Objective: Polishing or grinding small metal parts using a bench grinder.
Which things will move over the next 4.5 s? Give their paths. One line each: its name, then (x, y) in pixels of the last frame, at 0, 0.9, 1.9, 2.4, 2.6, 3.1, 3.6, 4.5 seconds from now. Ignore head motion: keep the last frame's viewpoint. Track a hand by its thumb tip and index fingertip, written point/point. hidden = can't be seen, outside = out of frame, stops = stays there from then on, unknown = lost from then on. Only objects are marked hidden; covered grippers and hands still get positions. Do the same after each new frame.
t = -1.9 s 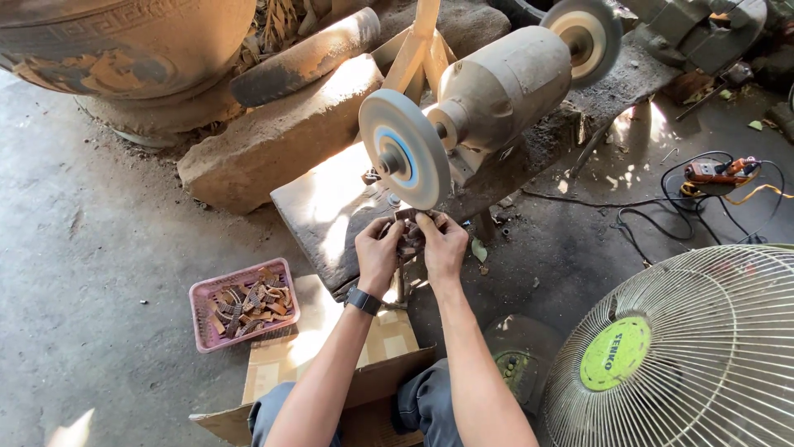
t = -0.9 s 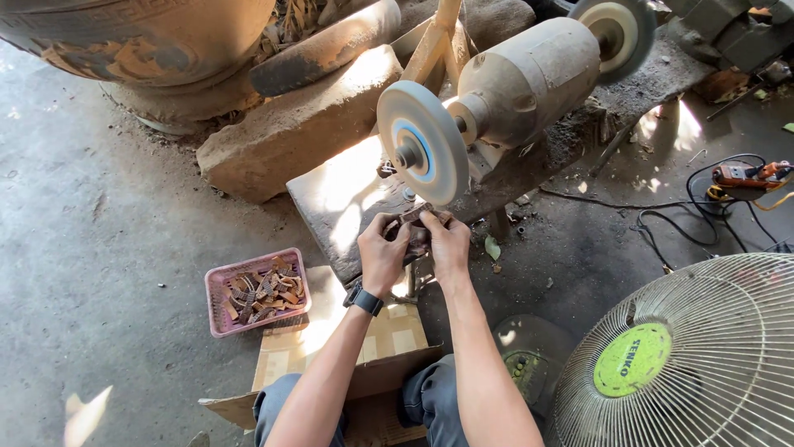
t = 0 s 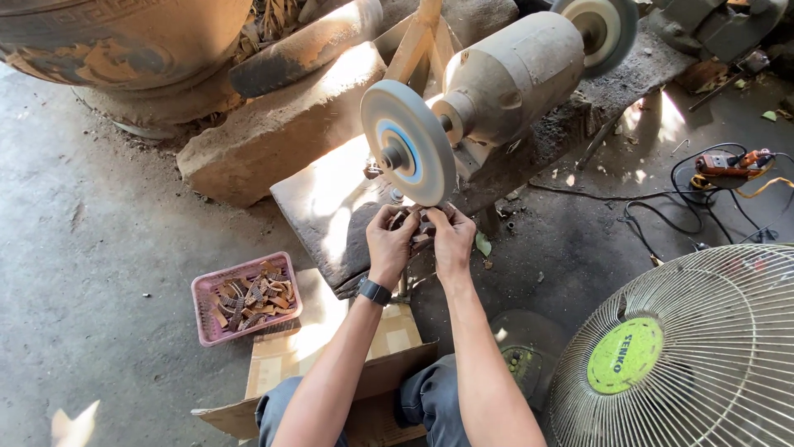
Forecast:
small curved brown metal pieces: (421, 220) (397, 224) (421, 218) (403, 218) (422, 219) (416, 220) (412, 218) (404, 241)
left hand: (415, 214)/(411, 216) (392, 234)/(387, 233) (409, 210)/(409, 211) (392, 222)/(387, 216) (413, 213)/(410, 216) (410, 216)/(405, 221) (408, 218)/(404, 224) (409, 250)/(405, 228)
right hand: (431, 209)/(425, 206) (404, 219)/(402, 218) (432, 202)/(434, 204) (416, 210)/(415, 209) (433, 208)/(427, 203) (427, 208)/(420, 207) (423, 212)/(416, 204) (403, 241)/(402, 239)

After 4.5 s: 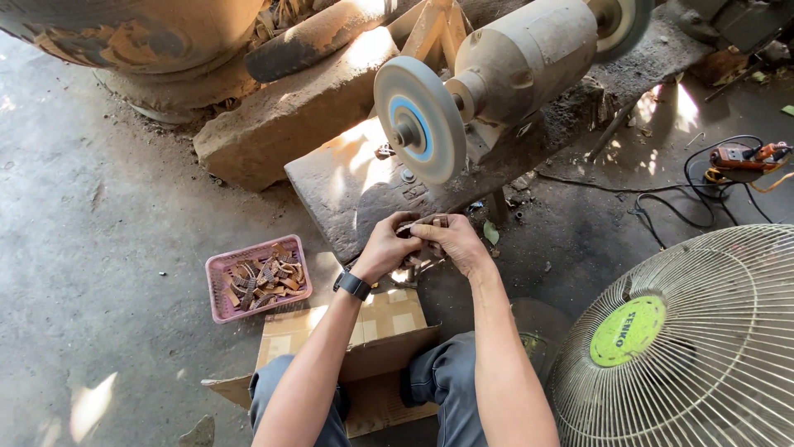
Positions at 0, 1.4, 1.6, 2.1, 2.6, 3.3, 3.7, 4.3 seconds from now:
small curved brown metal pieces: (418, 228) (438, 210) (418, 206) (435, 209) (432, 210) (436, 208) (424, 213) (448, 209)
left hand: (422, 237)/(419, 216) (429, 200)/(429, 202) (412, 205)/(409, 207) (429, 200)/(425, 206) (427, 205)/(420, 209) (429, 202)/(423, 207) (421, 217)/(412, 209) (434, 199)/(438, 199)
right hand: (417, 227)/(416, 226) (450, 189)/(448, 190) (429, 193)/(427, 192) (444, 194)/(438, 189) (438, 203)/(433, 188) (442, 199)/(437, 190) (429, 209)/(427, 205) (463, 193)/(461, 188)

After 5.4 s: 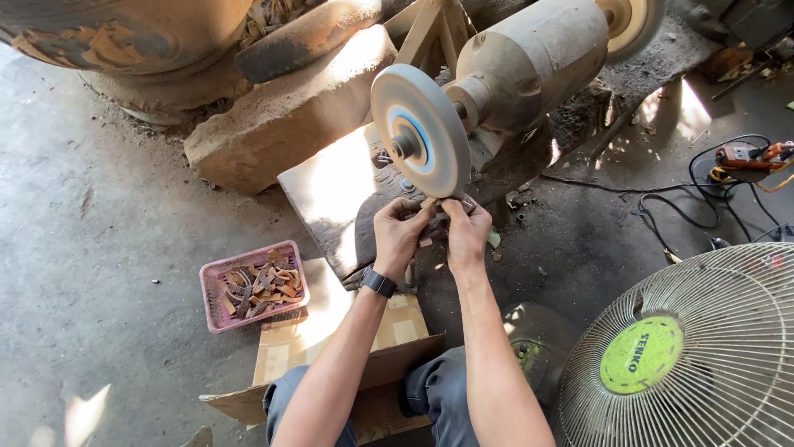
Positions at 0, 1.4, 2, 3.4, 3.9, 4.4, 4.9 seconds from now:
small curved brown metal pieces: (437, 210) (404, 230) (401, 230) (440, 219) (412, 209) (439, 211) (434, 215)
left hand: (431, 206)/(426, 213) (387, 204)/(400, 214) (383, 203)/(395, 199) (431, 201)/(433, 206) (407, 212)/(401, 213) (433, 203)/(427, 208) (429, 204)/(424, 209)
right hand: (448, 199)/(439, 194) (432, 208)/(434, 214) (411, 230)/(412, 228) (453, 196)/(457, 193) (422, 203)/(425, 205) (446, 197)/(442, 194) (441, 198)/(439, 198)

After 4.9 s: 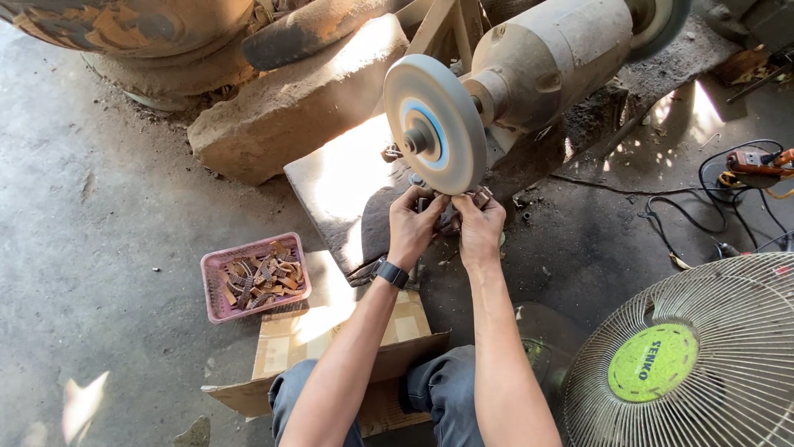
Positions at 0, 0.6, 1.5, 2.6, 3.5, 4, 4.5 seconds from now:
small curved brown metal pieces: (448, 206) (448, 203) (457, 205) (448, 198) (439, 222) (438, 228) (450, 202)
left hand: (443, 195)/(438, 200) (444, 198)/(438, 203) (443, 195)/(443, 199) (444, 198)/(433, 204) (445, 229)/(434, 207) (448, 245)/(450, 232) (437, 205)/(436, 205)
right hand: (456, 189)/(454, 189) (456, 193)/(454, 192) (472, 194)/(472, 189) (457, 193)/(455, 195) (462, 198)/(462, 197) (437, 229)/(434, 224) (468, 196)/(468, 194)

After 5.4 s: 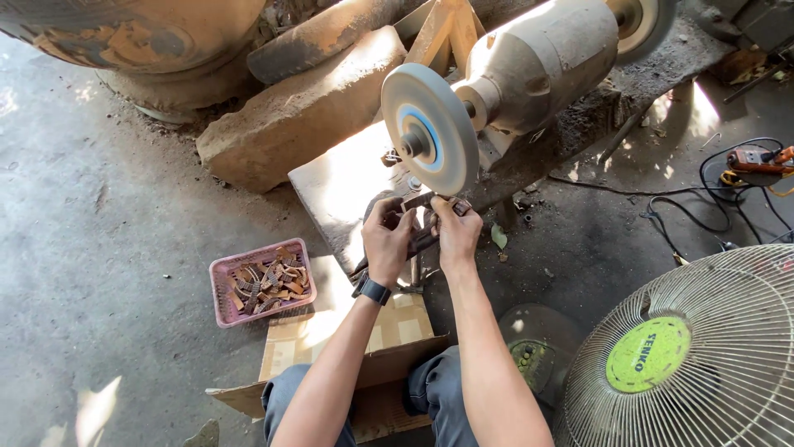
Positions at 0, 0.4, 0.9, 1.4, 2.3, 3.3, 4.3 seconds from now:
small curved brown metal pieces: (421, 205) (442, 211) (438, 211) (430, 208) (423, 214) (410, 203) (424, 210)
left hand: (412, 208)/(408, 206) (436, 204)/(430, 206) (435, 206)/(426, 210) (429, 212)/(420, 217) (414, 214)/(410, 202) (404, 208)/(398, 206) (421, 205)/(415, 211)
right hand: (437, 198)/(438, 202) (452, 200)/(450, 197) (447, 202)/(448, 198) (442, 206)/(444, 203) (423, 216)/(421, 212) (421, 200)/(421, 199) (432, 203)/(430, 197)

